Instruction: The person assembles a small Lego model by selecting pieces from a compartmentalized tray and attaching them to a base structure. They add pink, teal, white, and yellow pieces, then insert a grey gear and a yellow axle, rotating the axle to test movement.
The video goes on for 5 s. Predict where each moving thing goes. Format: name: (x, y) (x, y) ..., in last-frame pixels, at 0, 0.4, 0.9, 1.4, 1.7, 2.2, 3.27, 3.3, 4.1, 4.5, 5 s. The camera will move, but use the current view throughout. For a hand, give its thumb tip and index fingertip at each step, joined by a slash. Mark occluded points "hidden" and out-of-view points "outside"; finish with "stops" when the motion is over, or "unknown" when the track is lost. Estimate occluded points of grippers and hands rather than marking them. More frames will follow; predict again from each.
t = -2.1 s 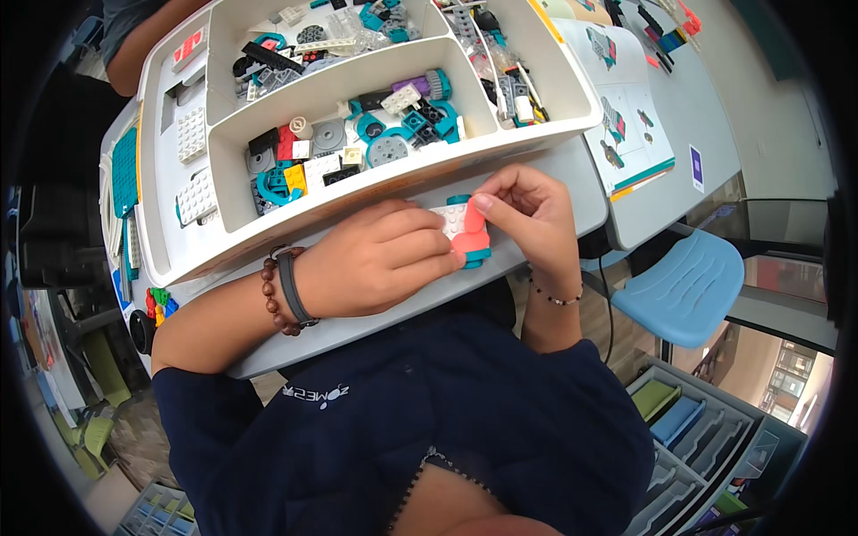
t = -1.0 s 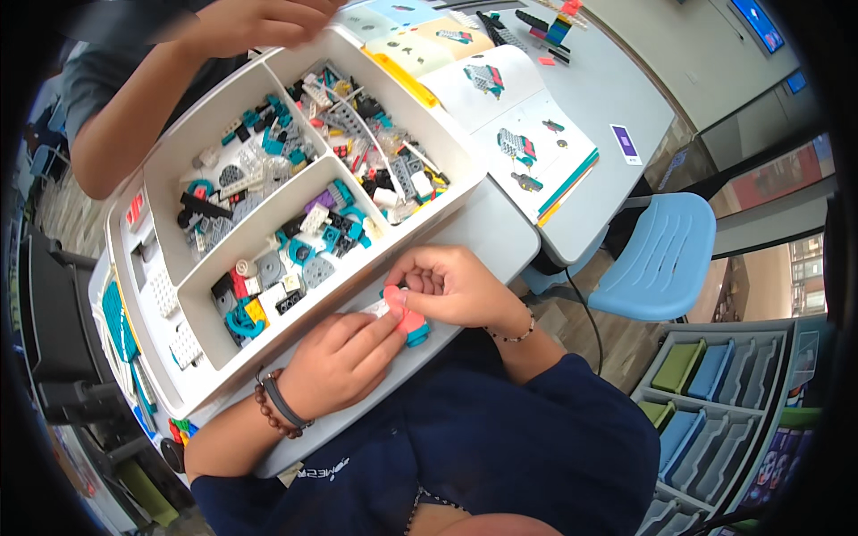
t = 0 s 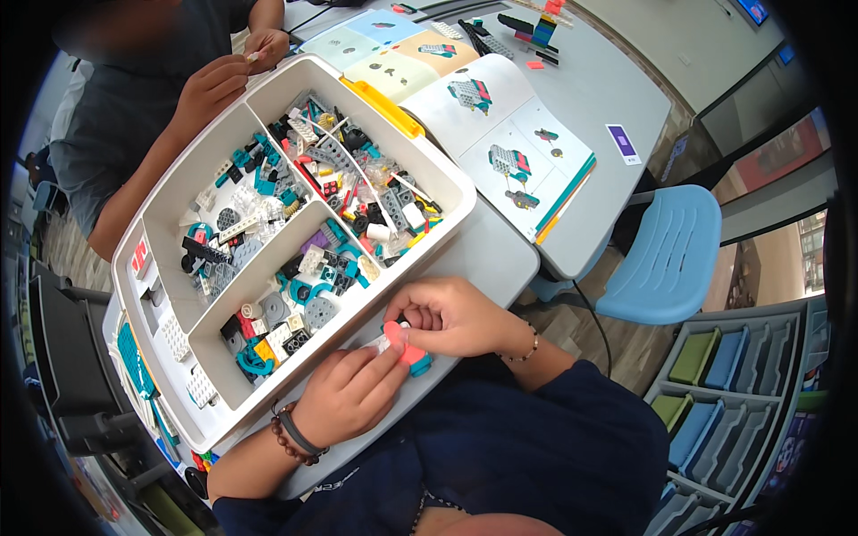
narrow teal Lego tile: hidden hidden hidden hidden hidden hidden (200, 151) (190, 153) (412, 306) (417, 334) (408, 316)
left hand: (385, 389)/(403, 365) (388, 387)/(401, 364) (405, 385)/(409, 363) (399, 378)/(418, 348) (399, 376)/(413, 344) (401, 372)/(417, 345) (404, 375)/(416, 348) (403, 376)/(415, 349) (391, 375)/(416, 353) (392, 378)/(409, 356) (393, 378)/(411, 343)
right hand: (403, 338)/(396, 323) (400, 339)/(399, 323) (402, 333)/(403, 320) (467, 300)/(457, 279) (363, 226)/(355, 197) (232, 158)/(236, 154) (218, 157)/(219, 148) (203, 157)/(203, 146) (415, 311)/(407, 296) (410, 321)/(409, 312) (406, 321)/(405, 310)

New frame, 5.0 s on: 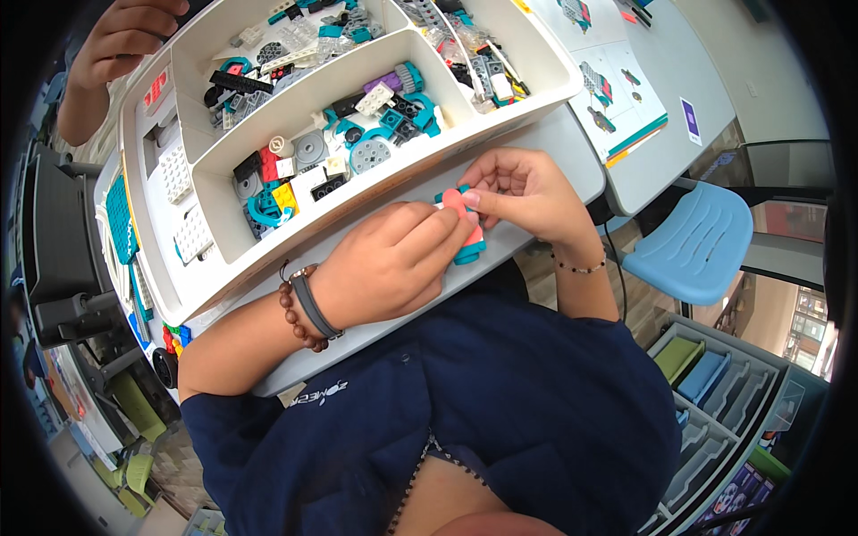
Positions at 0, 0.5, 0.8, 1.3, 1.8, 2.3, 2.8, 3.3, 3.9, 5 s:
white Lego hub model with teal and pink parts: (460, 225) (460, 227) (460, 227) (459, 227) (459, 238) (458, 239) (461, 235) (461, 236) (461, 239) (474, 238)
pink rounded Lego tile: (453, 201) (451, 204) (454, 204) (453, 205) (454, 222) (452, 223) (457, 217) (457, 218) (458, 219) (479, 221)
narrow teal Lego tile: (466, 193) (463, 196) (467, 201) (467, 202) (467, 216) (467, 219) (471, 214) (471, 214) (470, 215) (494, 222)
white USB cable: (459, 43) (459, 43) (459, 43) (459, 43) (459, 43) (459, 43) (459, 43) (481, 76) (469, 58) (469, 58)
right hand: (466, 196)/(462, 187) (460, 204)/(465, 199) (476, 199)/(476, 186) (498, 29)/(481, 38) (499, 68)/(468, 74) outside (436, 21)/(410, 4) (466, 22)/(438, 12) outside outside

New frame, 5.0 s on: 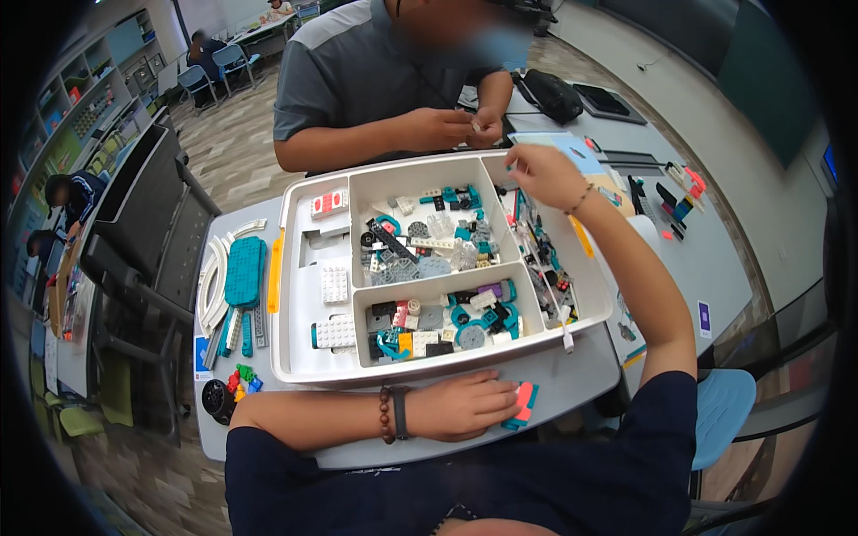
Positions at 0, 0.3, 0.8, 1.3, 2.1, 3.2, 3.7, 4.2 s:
narrow teal Lego tile: (534, 395) (535, 399) (530, 410) stops
small teal Lego piece: (511, 167) (520, 242) (523, 394) (518, 392) (516, 399) (512, 397) hidden hidden
left hand: (488, 420)/(517, 404) (489, 419)/(520, 409) (483, 424)/(507, 416) (482, 423)/(502, 416) (494, 430)/(501, 420) (483, 421)/(498, 410) (481, 423)/(504, 404) (479, 421)/(506, 402)
right hand: (515, 176)/(513, 166) (602, 288)/(600, 268) (532, 394)/(526, 385) (528, 390)/(524, 373) (523, 390)/(518, 373) (521, 388)/(513, 372) (514, 394)/(507, 375) (516, 397)/(508, 380)

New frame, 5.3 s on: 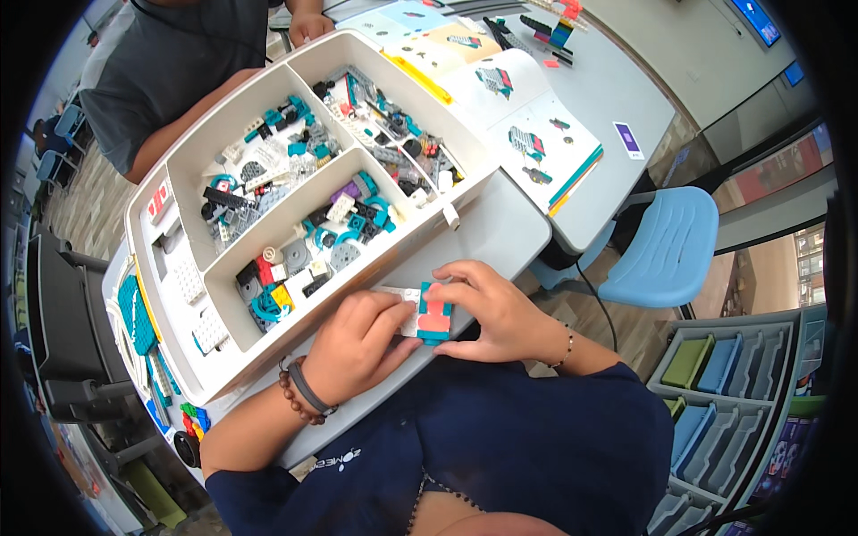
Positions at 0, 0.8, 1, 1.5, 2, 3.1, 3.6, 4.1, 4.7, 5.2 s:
white Lego hub model with teal and pink parts: (417, 312) (408, 292) (408, 289) (410, 287) (415, 290) (447, 292) (458, 285) (425, 328) (382, 345) (352, 344)
pink rounded Lego tile: (434, 304) (424, 274) (422, 270) (421, 266) (425, 266) (465, 267) (450, 267) (431, 307) (419, 311) (389, 281)
narrow teal Lego tile: (448, 308) (432, 264) (430, 259) (430, 257) (438, 262) (479, 267) (459, 259) (445, 302) hidden hidden
small teal Lego piece: (424, 300) (413, 278) (412, 276) (410, 273) (414, 271) (451, 270) (441, 274) (418, 311) (406, 316) (378, 289)
left hand: (411, 343)/(410, 309) (396, 329)/(401, 308) (394, 330)/(401, 307) (394, 332)/(403, 308) (393, 334)/(404, 310) (405, 344)/(421, 301) (417, 350)/(425, 301) (427, 374)/(411, 302) (406, 393)/(367, 307) (372, 377)/(346, 290)
right hand: (446, 345)/(433, 294) (435, 321)/(426, 301) (435, 324)/(424, 287) (433, 316)/(425, 283) (437, 320)/(420, 275) (473, 326)/(455, 267) (477, 322)/(465, 251) (450, 377)/(445, 295) (429, 362)/(381, 277) (402, 339)/(351, 302)

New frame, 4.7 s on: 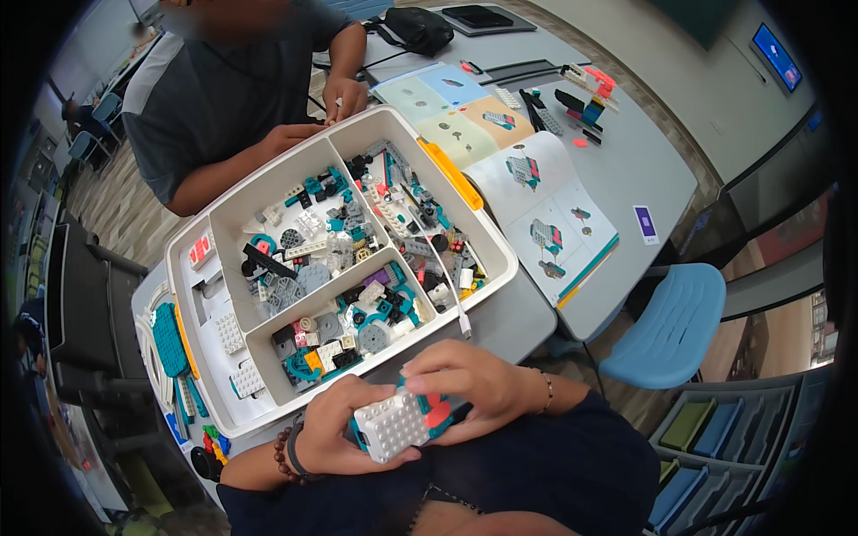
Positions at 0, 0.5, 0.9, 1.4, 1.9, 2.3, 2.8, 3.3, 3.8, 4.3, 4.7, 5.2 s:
white Lego hub model with teal and pink parts: (399, 422) (377, 421) (375, 414) (365, 413) (361, 408) (364, 410) (366, 408) stops
pink rounded Lego tile: (432, 399) (410, 377) (407, 375) (395, 385) (390, 377) (392, 376) (394, 375) (396, 370) (394, 367) stops
small teal Lego piece: (421, 402) (401, 382) (398, 377) (381, 390) (378, 388) (378, 378) (383, 377) (385, 371) (383, 368) stops
left hand: (413, 456)/(391, 393) (388, 444)/(376, 382) (395, 433)/(376, 369) (384, 447)/(364, 381) (387, 442)/(359, 374) (386, 443)/(365, 373) (389, 438)/(369, 371) (390, 434)/(373, 368) stops
right hand: (434, 435)/(406, 380) (416, 419)/(380, 396) (409, 414)/(383, 390) (401, 429)/(386, 382) (395, 425)/(379, 369) (395, 422)/(375, 376) (400, 421)/(373, 380) (404, 420)/(374, 377) stops

